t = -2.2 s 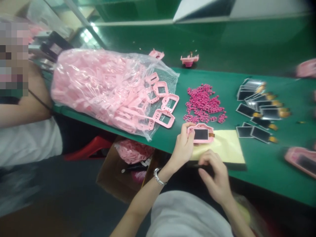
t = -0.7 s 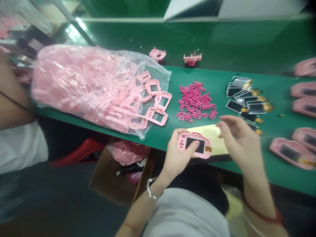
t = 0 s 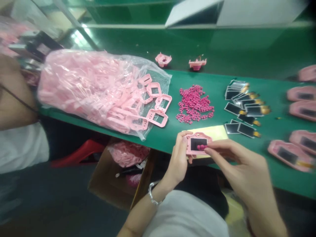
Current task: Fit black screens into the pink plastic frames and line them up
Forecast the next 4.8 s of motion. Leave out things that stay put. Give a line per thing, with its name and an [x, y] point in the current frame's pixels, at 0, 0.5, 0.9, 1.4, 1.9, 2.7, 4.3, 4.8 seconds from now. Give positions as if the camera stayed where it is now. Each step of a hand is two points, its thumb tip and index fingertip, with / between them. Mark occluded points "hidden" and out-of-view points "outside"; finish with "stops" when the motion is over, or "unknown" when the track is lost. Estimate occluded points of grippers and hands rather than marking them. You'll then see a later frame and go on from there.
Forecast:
pink plastic frame: [198, 145] [210, 159] [210, 153] outside hidden hidden hidden hidden
pink plastic frame: [157, 118] [157, 118] [157, 118] [159, 114] [162, 119] [188, 152] [204, 166] [203, 166]
black screen with ribbon cable: [198, 144] [211, 161] [210, 154] outside hidden hidden hidden hidden
black screen with ribbon cable: [246, 130] [246, 130] [246, 130] [246, 130] [246, 130] [249, 146] [218, 167] [203, 166]
magenta button piece: [201, 147] [200, 152] [196, 149] outside hidden hidden hidden hidden
left hand: [185, 136]/[194, 136] [203, 153]/[210, 148] [200, 149]/[201, 139] [155, 110]/[151, 107] [160, 115]/[158, 111] [200, 145]/[197, 140] [191, 145]/[200, 147] [195, 148]/[204, 148]
right hand: [209, 152]/[209, 151] [203, 151]/[208, 148] [227, 155]/[224, 149] outside unknown

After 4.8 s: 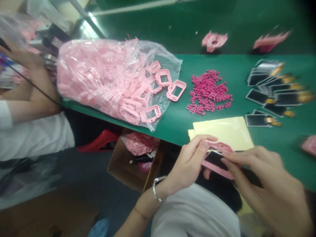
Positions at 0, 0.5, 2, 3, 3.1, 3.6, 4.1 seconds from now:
pink plastic frame: [217, 160] [217, 156] [209, 125] [214, 143] [210, 144] [208, 140] [224, 141]
black screen with ribbon cable: [217, 160] [218, 157] [210, 125] [216, 143] [211, 143] [209, 140] [223, 140]
magenta button piece: hidden hidden hidden hidden hidden [229, 134] [207, 142]
left hand: [208, 140]/[219, 142] [218, 143]/[214, 143] [203, 121]/[205, 117] [213, 137]/[209, 132] [214, 139]/[203, 132] [196, 131]/[202, 132] [205, 141]/[213, 133]
right hand: [226, 162]/[222, 159] [225, 158]/[224, 153] [210, 162]/[211, 163] [224, 135]/[232, 121] [228, 120]/[230, 105] [232, 136]/[234, 132] [212, 162]/[201, 152]

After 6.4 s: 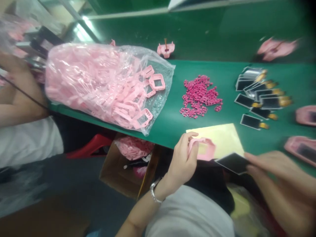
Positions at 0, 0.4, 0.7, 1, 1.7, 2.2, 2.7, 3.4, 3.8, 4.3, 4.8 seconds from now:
pink plastic frame: [202, 149] [211, 159] [209, 160] [212, 156] [206, 158] [205, 156] [189, 151] [195, 146] [201, 146] [207, 136] [207, 120]
black screen with ribbon cable: [233, 163] [209, 159] [209, 160] [213, 156] [207, 158] [205, 156] [191, 151] [196, 146] [200, 145] [207, 136] [206, 121]
magenta button piece: hidden hidden hidden hidden hidden hidden [218, 107] [196, 148] [190, 149] hidden hidden
left hand: [196, 140]/[200, 138] [201, 141]/[209, 145] [215, 148]/[212, 146] [212, 144]/[207, 147] [209, 148]/[201, 149] [209, 149]/[200, 148] [193, 140]/[184, 141] [183, 144]/[192, 136] [186, 149]/[196, 138] [198, 128]/[203, 126] [201, 113]/[206, 112]
right hand: [245, 167]/[243, 159] [222, 165]/[214, 158] [219, 159]/[214, 156] [220, 150]/[216, 139] [212, 156]/[208, 142] [212, 152]/[201, 144] [215, 109]/[221, 105] [200, 152]/[200, 147] [196, 169]/[186, 152] [201, 167]/[194, 160] [237, 154]/[234, 146]

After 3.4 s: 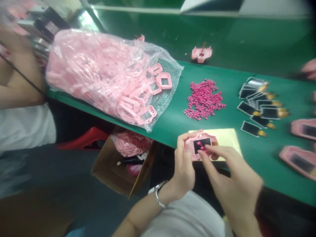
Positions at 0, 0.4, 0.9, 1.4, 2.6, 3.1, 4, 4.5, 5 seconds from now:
pink plastic frame: [201, 145] [207, 145] [211, 138] [212, 123] [230, 149] [230, 149] [212, 146] [205, 145] [218, 164]
black screen with ribbon cable: [202, 145] [207, 145] [211, 138] [211, 124] [229, 149] [229, 149] [213, 146] [204, 146] [219, 167]
magenta button piece: [201, 147] [195, 148] hidden hidden hidden hidden [197, 142] [192, 143] hidden
magenta button piece: hidden hidden hidden hidden hidden hidden [216, 105] [237, 120] [214, 155]
left hand: [188, 143]/[197, 136] [191, 147]/[200, 138] [201, 130]/[206, 128] [206, 116]/[211, 115] [225, 139]/[230, 137] [224, 139]/[229, 136] [209, 141]/[206, 136] [190, 133]/[200, 135] [212, 144]/[223, 150]
right hand: [205, 152]/[205, 147] [198, 168]/[190, 151] [201, 167]/[194, 161] [236, 158]/[233, 150] [239, 153]/[237, 155] [239, 154]/[236, 156] [214, 110]/[218, 102] [237, 125]/[237, 121] [225, 160]/[218, 162]

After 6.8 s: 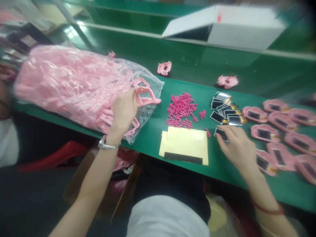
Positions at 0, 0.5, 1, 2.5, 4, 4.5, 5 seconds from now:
pink plastic frame: [147, 97] [165, 150] [183, 166] [185, 164] [158, 144] [155, 165] [191, 156]
black screen with ribbon cable: [221, 134] [209, 146] [191, 163] [186, 164] [160, 140] [158, 166] [191, 155]
left hand: [139, 94]/[141, 98] [178, 143]/[174, 143] [177, 150]/[184, 150] [182, 156]/[179, 155] [169, 141]/[178, 145] [149, 151]/[168, 165] [184, 146]/[189, 149]

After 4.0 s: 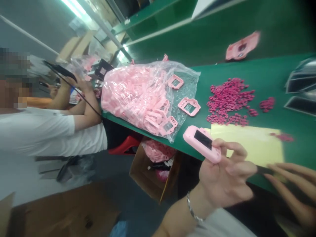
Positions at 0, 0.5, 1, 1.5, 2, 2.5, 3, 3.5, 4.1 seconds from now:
pink plastic frame: [202, 144] [199, 166] [254, 164] [257, 167] [257, 167] [253, 167] [248, 162] [253, 173] [299, 208]
black screen with ribbon cable: [203, 140] [202, 167] [253, 162] [258, 168] [257, 168] [253, 167] [250, 162] [267, 180] [297, 210]
magenta button piece: [285, 138] [285, 138] [285, 138] [285, 138] [285, 138] [285, 138] outside [314, 171] [282, 193]
left hand: [218, 142]/[230, 147] [191, 149]/[215, 169] [241, 149]/[247, 153] [247, 155]/[259, 150] [246, 157]/[257, 149] [239, 153]/[250, 149] [246, 159]/[245, 147] [243, 152]/[271, 162] [269, 195]/[291, 171]

